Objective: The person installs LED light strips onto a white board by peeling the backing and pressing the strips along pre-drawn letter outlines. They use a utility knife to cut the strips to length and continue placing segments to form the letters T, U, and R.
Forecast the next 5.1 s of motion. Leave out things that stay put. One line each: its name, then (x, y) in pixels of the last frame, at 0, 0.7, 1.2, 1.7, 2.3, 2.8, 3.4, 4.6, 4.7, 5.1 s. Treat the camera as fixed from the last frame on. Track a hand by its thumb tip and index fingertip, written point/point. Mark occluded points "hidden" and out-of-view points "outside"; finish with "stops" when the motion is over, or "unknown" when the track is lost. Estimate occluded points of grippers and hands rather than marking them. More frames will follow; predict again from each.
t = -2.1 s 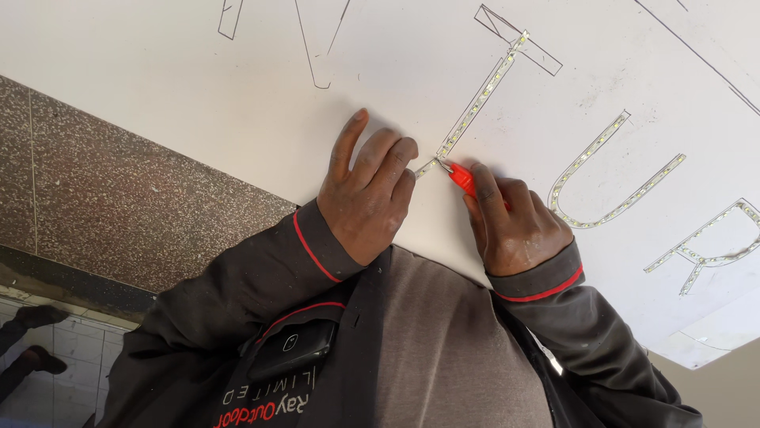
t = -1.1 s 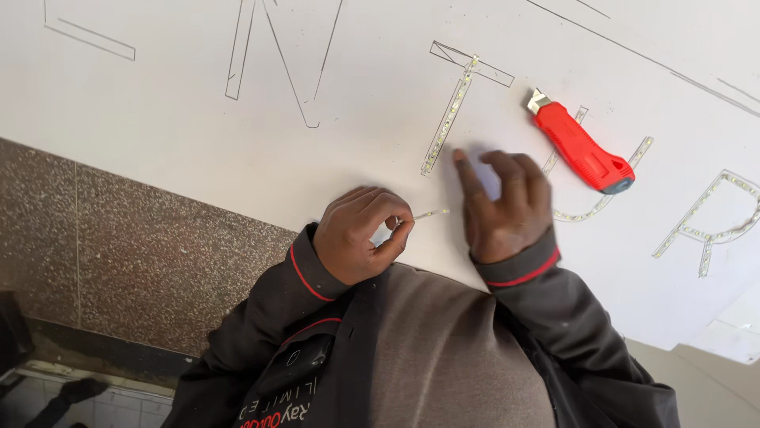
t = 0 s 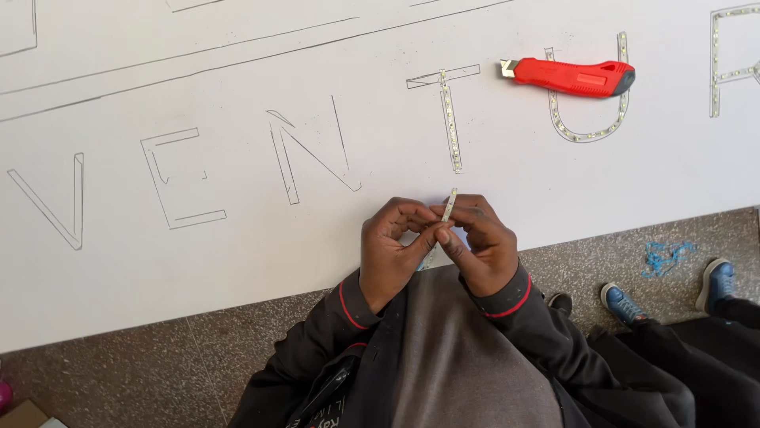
LED strip with blue backing: (445, 216) (484, 255) (514, 234) (512, 206) (504, 194) (494, 214) (498, 200) (425, 122) (422, 110) (400, 92)
left hand: (444, 222)/(432, 212) (479, 222)/(479, 218) (525, 226)/(518, 202) (521, 207)/(507, 173) (507, 206)/(507, 202) (499, 227)/(500, 236) (470, 208)/(472, 220) (371, 125)/(356, 140) (368, 113)/(352, 129) (343, 101)/(327, 116)
right hand: (440, 232)/(441, 209) (488, 239)/(474, 246) (509, 234)/(507, 220) (521, 184)/(517, 187) (518, 175)/(505, 168) (508, 177)/(497, 169) (532, 178)/(504, 178) (524, 109)/(521, 95) (519, 98)/(518, 85) (494, 75)/(486, 66)

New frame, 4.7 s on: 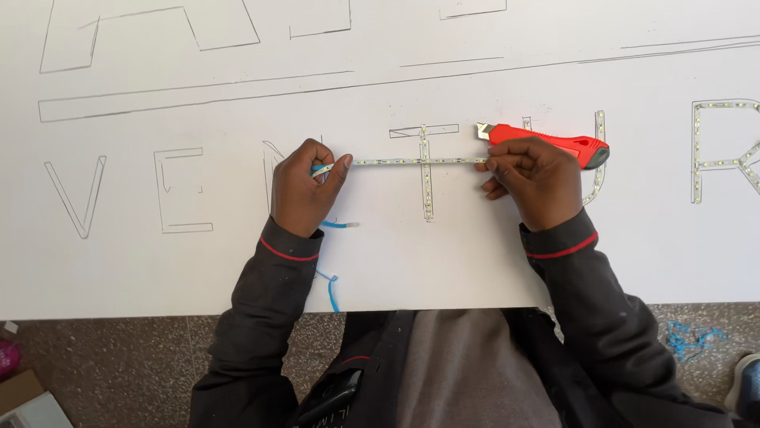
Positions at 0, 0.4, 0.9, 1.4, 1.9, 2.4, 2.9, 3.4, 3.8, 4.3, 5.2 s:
LED strip with blue backing: (398, 162) (383, 143) (393, 124) (400, 133) stops
left hand: (347, 159)/(331, 171) (331, 144)/(314, 155) (360, 140)/(355, 118) (372, 141)/(376, 138) (372, 151)/(379, 139) (374, 151)/(379, 138) (369, 147)/(374, 137) (369, 145)/(373, 141) (369, 143)/(374, 138) stops
right hand: (491, 163)/(492, 151) (472, 139)/(466, 130) (469, 133)/(465, 125) (464, 131)/(462, 130) (461, 123)/(458, 117) (475, 122)/(478, 116) (465, 122)/(465, 122) (467, 123)/(465, 122) (467, 122)/(465, 122) (471, 127)/(468, 126) (473, 129)/(467, 126)

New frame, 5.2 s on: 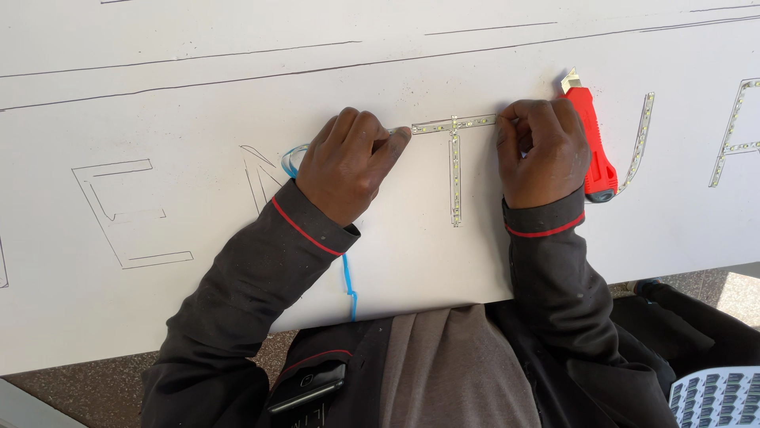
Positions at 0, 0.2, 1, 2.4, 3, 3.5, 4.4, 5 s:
right hand: (512, 119)/(509, 118) (513, 117)/(510, 117) (514, 117)/(510, 117) (494, 156)/(501, 114) (506, 166)/(514, 117) (497, 168)/(498, 118) (495, 170)/(501, 118) (488, 174)/(490, 120)

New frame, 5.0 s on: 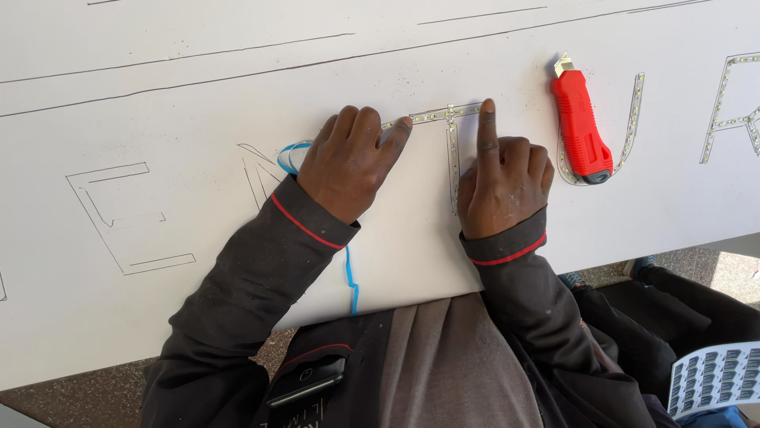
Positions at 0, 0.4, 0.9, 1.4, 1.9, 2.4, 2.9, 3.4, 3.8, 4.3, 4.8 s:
red utility knife: (579, 121) (579, 121) (579, 121) (579, 121) (579, 121) (580, 122) (453, 172) (422, 173) (423, 179) (422, 170) (419, 169)
LED strip with blue backing: (417, 119) (418, 119) (418, 119) (424, 119) (440, 118) (447, 114) (406, 119) (422, 109) (405, 117) (409, 114) (408, 108)
left hand: (384, 148)/(402, 127) (385, 150)/(402, 130) (386, 145)/(402, 126) (379, 138)/(405, 120) (431, 151)/(468, 118) (429, 141)/(482, 107) (382, 130)/(396, 120) (397, 109)/(411, 118) (397, 131)/(421, 123) (396, 128)/(435, 115) (409, 124)/(438, 114)
right hand: (486, 162)/(486, 107) (465, 162)/(452, 117) (470, 156)/(469, 105) (478, 146)/(474, 108) (482, 157)/(475, 129) (582, 131)/(619, 107) (464, 199)/(478, 144) (434, 215)/(434, 160) (433, 218)/(432, 163) (430, 213)/(428, 155) (427, 212)/(423, 153)

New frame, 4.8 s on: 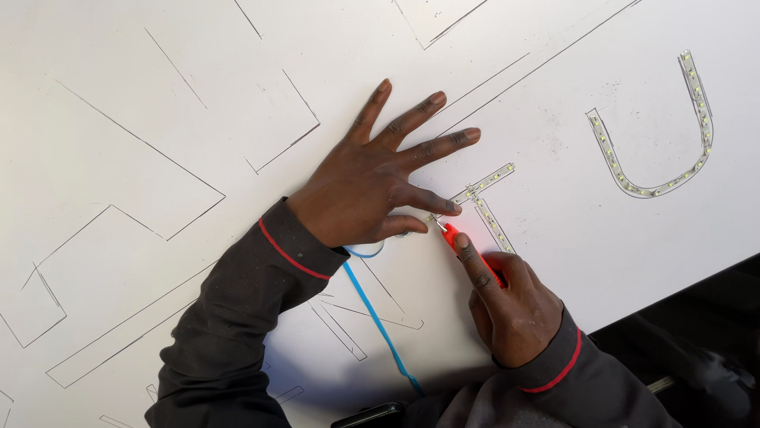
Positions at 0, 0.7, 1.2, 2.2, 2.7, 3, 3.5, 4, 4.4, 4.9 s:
red utility knife: (465, 250) (468, 255) (471, 259) (462, 279) (472, 277) (602, 160) (616, 169) stops
LED strip with blue backing: (430, 220) (430, 218) (431, 216) (421, 220) (375, 267) (396, 326) (483, 393) (476, 415) outside outside
left hand: (437, 232)/(460, 216) (437, 233)/(460, 215) (427, 230)/(460, 210) (393, 230)/(408, 228) (366, 278)/(376, 260) (395, 340)/(396, 326) (472, 396)/(472, 393) (473, 426)/(471, 423) outside outside
right hand: (491, 286)/(462, 244) (489, 287)/(460, 246) (496, 293)/(466, 251) (480, 271)/(472, 256) (484, 271)/(472, 256) (592, 172)/(623, 138) (477, 247)/(486, 189) (474, 263)/(493, 195) (450, 250)/(471, 193) (431, 425)/(425, 416)

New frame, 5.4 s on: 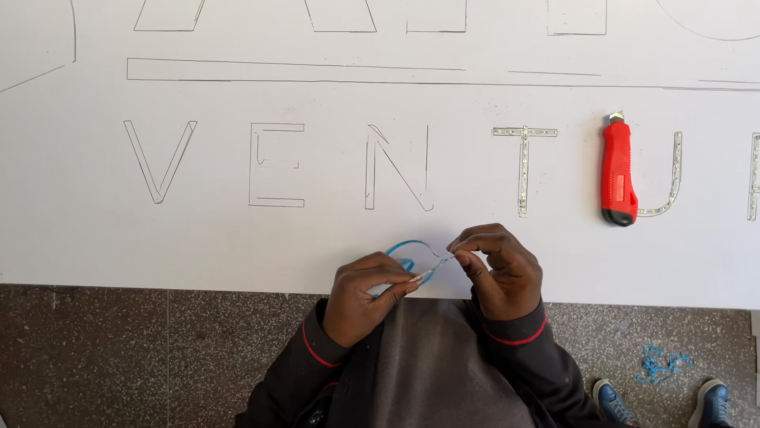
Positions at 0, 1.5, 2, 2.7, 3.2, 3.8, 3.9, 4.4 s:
LED strip with blue backing: (423, 276) (431, 182) (431, 148) (434, 131) (433, 139) (433, 149) (433, 153) (436, 176)
left hand: (417, 281)/(421, 270) (429, 163)/(431, 161) (410, 115)/(414, 109) (401, 123)/(424, 116) (401, 130)/(431, 119) (402, 134)/(430, 119) stops
right hand: (456, 250)/(456, 249) (428, 194)/(435, 184) (437, 149)/(425, 159) (440, 128)/(425, 139) (437, 129)/(424, 139) (433, 156)/(422, 176) (435, 164)/(423, 186) (440, 204)/(425, 226)

